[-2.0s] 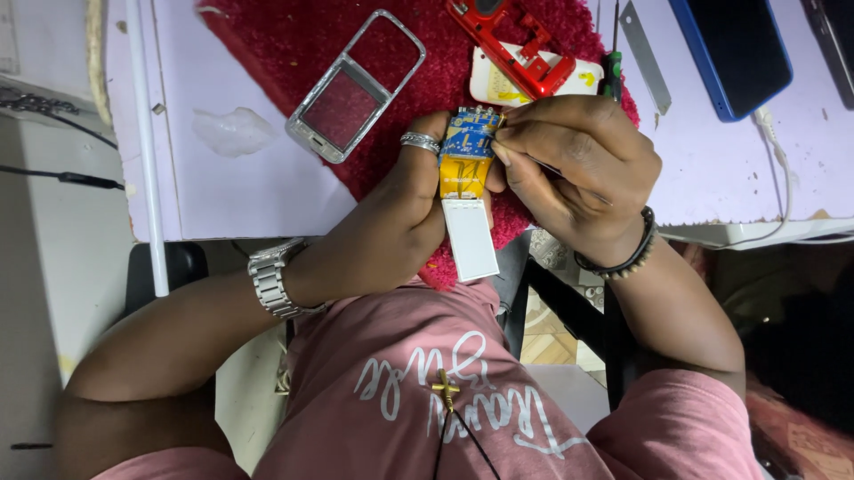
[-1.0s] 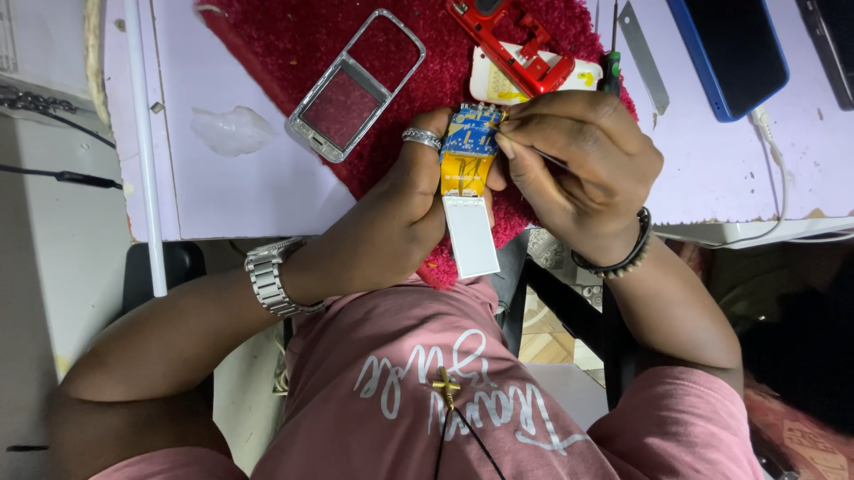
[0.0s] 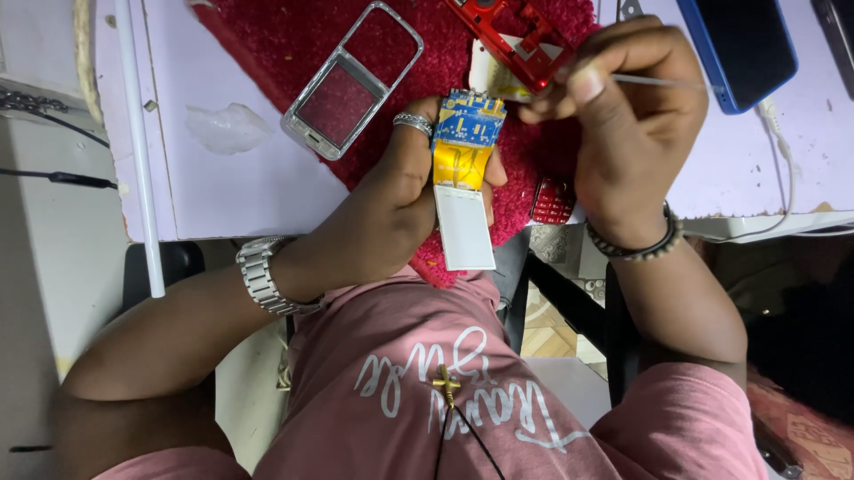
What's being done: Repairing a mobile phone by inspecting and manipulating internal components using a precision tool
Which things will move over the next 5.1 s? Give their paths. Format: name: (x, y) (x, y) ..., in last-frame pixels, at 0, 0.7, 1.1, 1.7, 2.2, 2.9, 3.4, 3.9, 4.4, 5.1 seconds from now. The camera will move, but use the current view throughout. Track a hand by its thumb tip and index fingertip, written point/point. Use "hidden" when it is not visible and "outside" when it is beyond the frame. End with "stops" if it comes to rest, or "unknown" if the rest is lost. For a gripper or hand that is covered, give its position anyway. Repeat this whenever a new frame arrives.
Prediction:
thin metal needle probe: (638, 80) (566, 113) hidden hidden hidden hidden (520, 99) (579, 80) (584, 87) (591, 98)
green-handled precision screwdriver: (616, 55) (616, 55) (616, 55) (637, 61) (549, 134) hidden hidden (543, 136) hidden hidden
left hand: (459, 183)/(482, 128) (447, 191)/(484, 128) (466, 183)/(474, 131) (469, 184)/(478, 131) (456, 185)/(478, 132) (457, 177)/(470, 144) (465, 174)/(472, 141) (462, 176)/(467, 141) (453, 183)/(461, 125) (464, 185)/(482, 145)
right hand: (581, 67)/(590, 73) (544, 118)/(543, 114) outside/(750, 25) (598, 70)/(632, 65) (528, 150)/(524, 117) (556, 121)/(563, 110) (538, 122)/(544, 96) (554, 101)/(577, 2) (562, 120)/(586, 49) (545, 102)/(579, 92)

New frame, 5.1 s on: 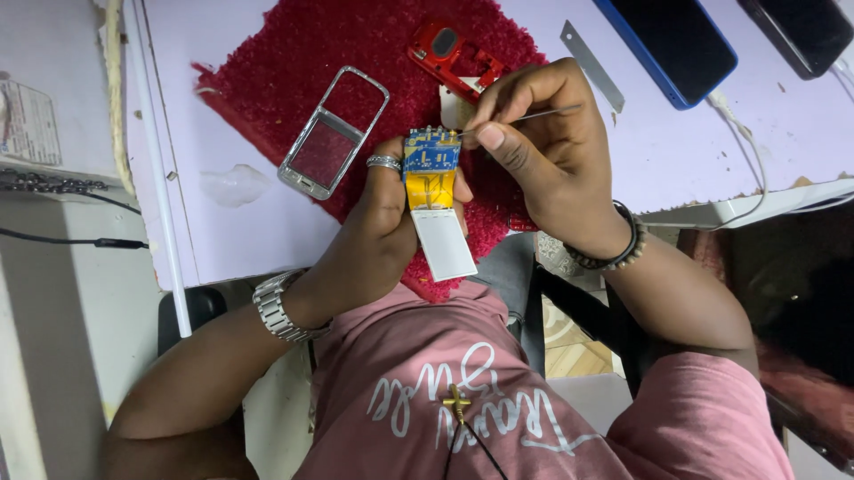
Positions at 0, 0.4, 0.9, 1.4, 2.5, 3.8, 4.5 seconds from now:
thin metal needle probe: (523, 119) (510, 134) (507, 138) (505, 142) (520, 138) stops
right hand: (486, 127)/(512, 115) (475, 138)/(503, 129) (473, 142)/(499, 133) (469, 141)/(489, 141) (488, 136)/(516, 134) (481, 140)/(507, 143) (481, 139)/(512, 143)

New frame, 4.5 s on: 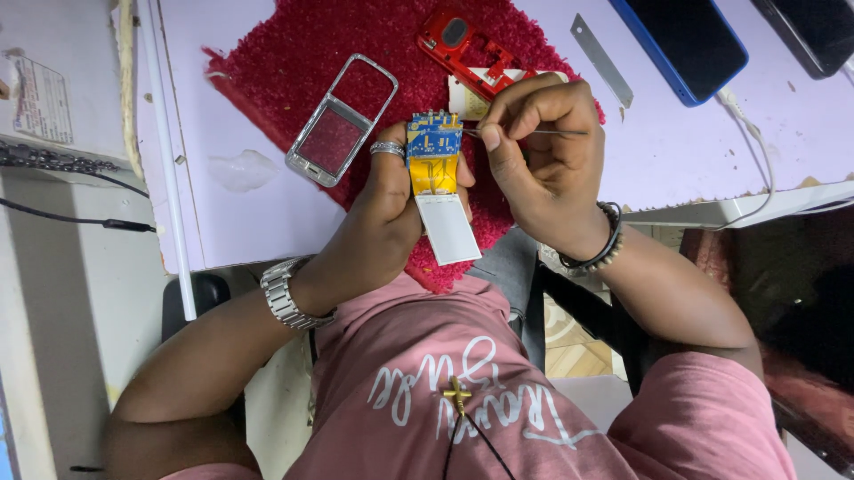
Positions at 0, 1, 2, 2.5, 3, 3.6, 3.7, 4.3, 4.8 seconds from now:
blue phone circuit board with attached LCD screen: (434, 165) (431, 163) (431, 161) (432, 162) (439, 169) (430, 161) (431, 162) (436, 171) (394, 151)
thin metal needle probe: (526, 131) (648, 150) (510, 124) (499, 120) hidden hidden hidden hidden hidden
left hand: (440, 190)/(444, 157) (438, 194)/(446, 160) (440, 209)/(438, 144) (436, 208)/(439, 154) (430, 222)/(440, 138) (471, 209)/(441, 145) (467, 206)/(443, 149) (453, 194)/(444, 152) (356, 164)/(404, 128)
right hand: (491, 126)/(521, 130) (611, 144)/(659, 135) (499, 125)/(510, 93) (527, 111)/(505, 114) (462, 155)/(471, 158) (480, 252)/(478, 216) (478, 269)/(470, 223) (483, 140)/(497, 116) (445, 217)/(461, 191)

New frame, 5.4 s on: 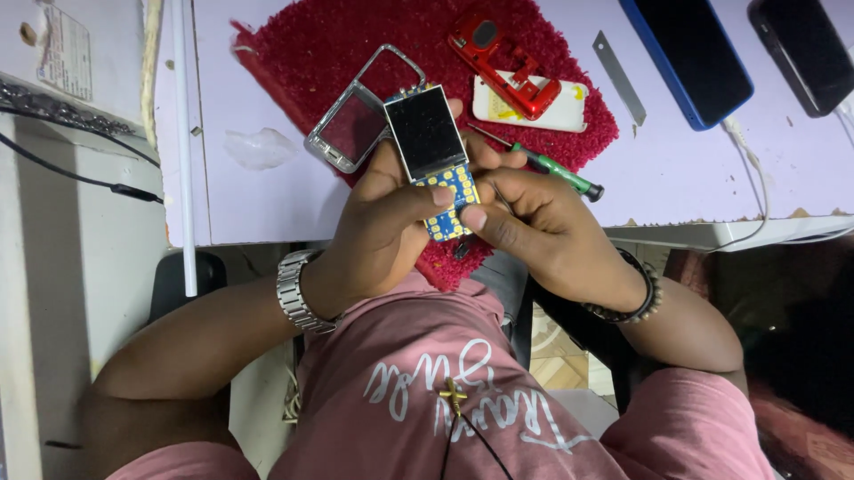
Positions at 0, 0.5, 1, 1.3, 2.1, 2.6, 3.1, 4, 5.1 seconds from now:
blue phone circuit board with attached LCD screen: (432, 160) (423, 161) (417, 142) (413, 139) (431, 147) (428, 142) (434, 147) stops
left hand: (451, 192)/(462, 107) (449, 178)/(444, 103) (442, 156)/(440, 148) (441, 150)/(425, 141) (456, 165)/(440, 146) (447, 154)/(445, 135) (447, 156)/(439, 141) (446, 158)/(432, 155) (446, 159)/(428, 158)
right hand: (467, 216)/(484, 237) (462, 221)/(476, 237) (573, 170)/(535, 152) (523, 171)/(512, 152) (502, 162)/(528, 157) (488, 159)/(523, 152) (485, 162)/(524, 153) (487, 166)/(527, 160) (483, 168)/(525, 164)

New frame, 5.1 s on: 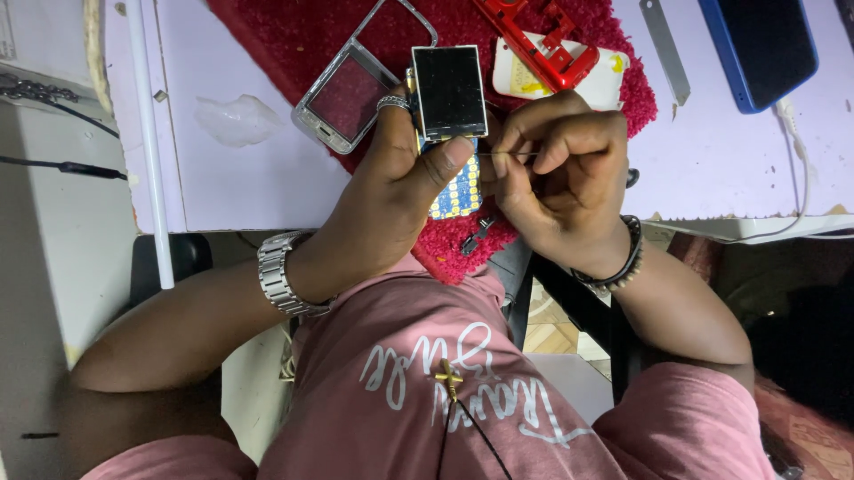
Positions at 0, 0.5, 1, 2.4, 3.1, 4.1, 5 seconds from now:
left hand: (459, 143)/(437, 138) (458, 144)/(438, 138) (460, 144)/(435, 138) (460, 148)/(452, 113) (461, 147)/(438, 143) (460, 148)/(438, 143) (460, 149)/(444, 135)

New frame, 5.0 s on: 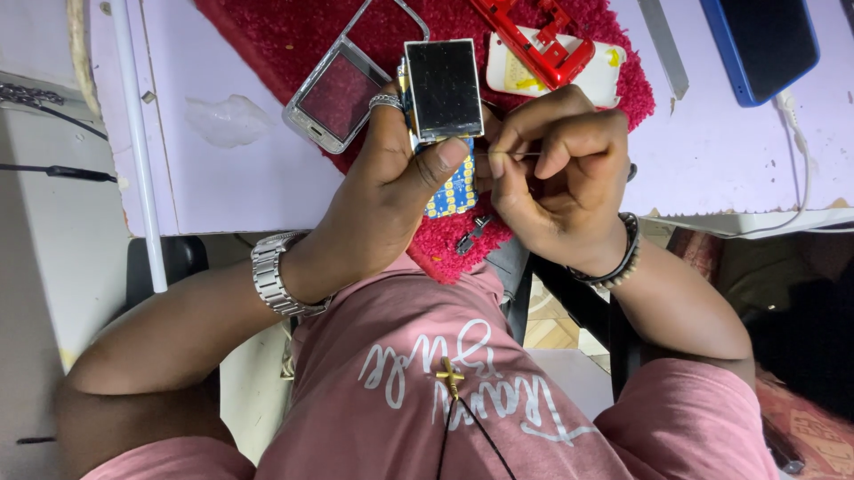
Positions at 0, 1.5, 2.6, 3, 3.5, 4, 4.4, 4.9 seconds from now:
left hand: (455, 147)/(439, 132) (456, 148)/(439, 130) (454, 147)/(442, 130) (455, 145)/(447, 115) (454, 147)/(435, 137) (454, 149)/(433, 137) (456, 148)/(443, 131) (459, 148)/(462, 113)

